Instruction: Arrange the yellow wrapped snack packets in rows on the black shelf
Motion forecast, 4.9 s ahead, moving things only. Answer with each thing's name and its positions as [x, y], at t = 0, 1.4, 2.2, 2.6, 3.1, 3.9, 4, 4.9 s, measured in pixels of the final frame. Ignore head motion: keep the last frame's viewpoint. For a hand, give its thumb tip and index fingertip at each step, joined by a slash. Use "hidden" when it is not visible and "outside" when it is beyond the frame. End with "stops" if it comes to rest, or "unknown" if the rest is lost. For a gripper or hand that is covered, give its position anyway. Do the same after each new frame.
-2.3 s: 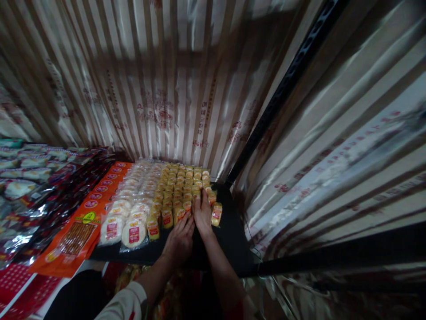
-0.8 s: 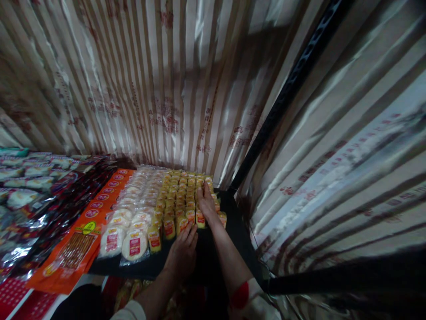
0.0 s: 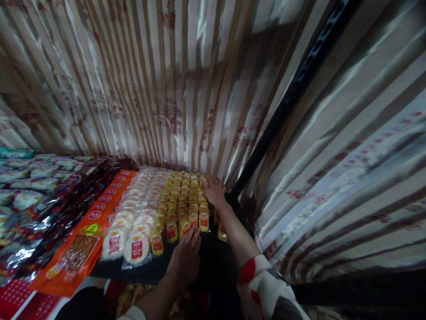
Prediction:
yellow snack packet with red label: [222, 232] [222, 232] [229, 227] [222, 214] [214, 212] [211, 217] stops
right hand: [204, 180]/[207, 176] [212, 172]/[211, 170] [223, 224]/[233, 215] [219, 215]/[226, 206] [211, 215]/[217, 203] [219, 206]/[216, 198] [218, 206]/[215, 197] [220, 199]/[213, 192]

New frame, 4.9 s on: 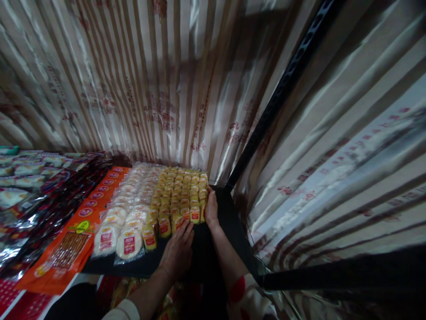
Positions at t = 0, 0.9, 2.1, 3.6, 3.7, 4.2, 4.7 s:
right hand: [213, 193]/[207, 186] [219, 195]/[213, 190] [214, 184]/[210, 180] [205, 203]/[208, 195] [205, 202]/[208, 194] [214, 196]/[212, 189] [218, 187]/[210, 181]

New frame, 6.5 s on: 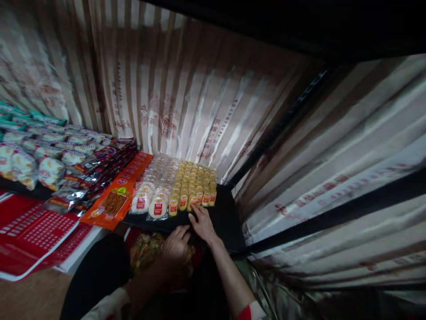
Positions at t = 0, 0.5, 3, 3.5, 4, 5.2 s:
left hand: [184, 243]/[191, 235] [167, 230]/[174, 216] unknown
right hand: [191, 215]/[190, 205] [185, 218]/[181, 205] unknown

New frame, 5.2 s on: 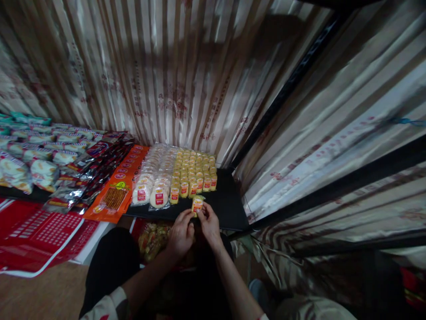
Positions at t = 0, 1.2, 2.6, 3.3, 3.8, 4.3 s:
yellow snack packet with red label: [198, 205] [186, 196] stops
yellow snack packet with red label: hidden hidden hidden hidden [165, 231] [198, 209]
left hand: [190, 225]/[196, 215] [183, 219]/[188, 208] [172, 251]/[174, 253] [164, 244]/[168, 234] [164, 234]/[168, 224] [191, 221]/[194, 206]
right hand: [199, 210]/[200, 203] [192, 203]/[190, 195] unknown

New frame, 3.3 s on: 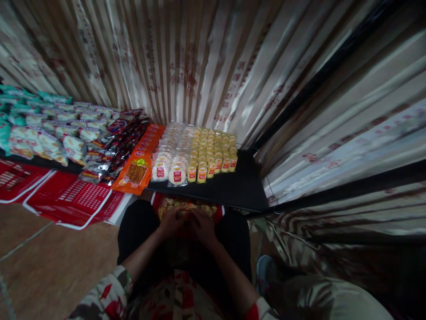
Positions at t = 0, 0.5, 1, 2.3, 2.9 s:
yellow snack packet with red label: hidden [185, 206] [217, 189] [220, 169] [219, 171]
left hand: [182, 217]/[186, 209] [183, 209]/[186, 200] [210, 199]/[214, 186] [215, 190]/[218, 177] [195, 192]/[200, 176]
right hand: [193, 220]/[189, 211] [189, 215]/[187, 209] [218, 194]/[217, 189] [222, 173]/[221, 175] [213, 181]/[211, 173]

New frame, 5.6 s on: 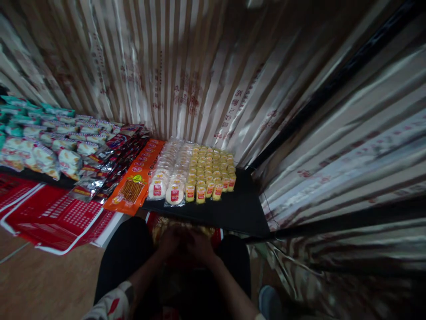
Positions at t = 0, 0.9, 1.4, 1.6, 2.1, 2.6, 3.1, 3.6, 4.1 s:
yellow snack packet with red label: hidden [193, 230] [208, 221] [212, 210] [212, 196] stops
right hand: [189, 242]/[183, 232] [190, 238]/[193, 233] [209, 228]/[212, 220] [214, 217]/[217, 208] [215, 203]/[217, 196] [213, 204]/[211, 201] [212, 202]/[211, 199] stops

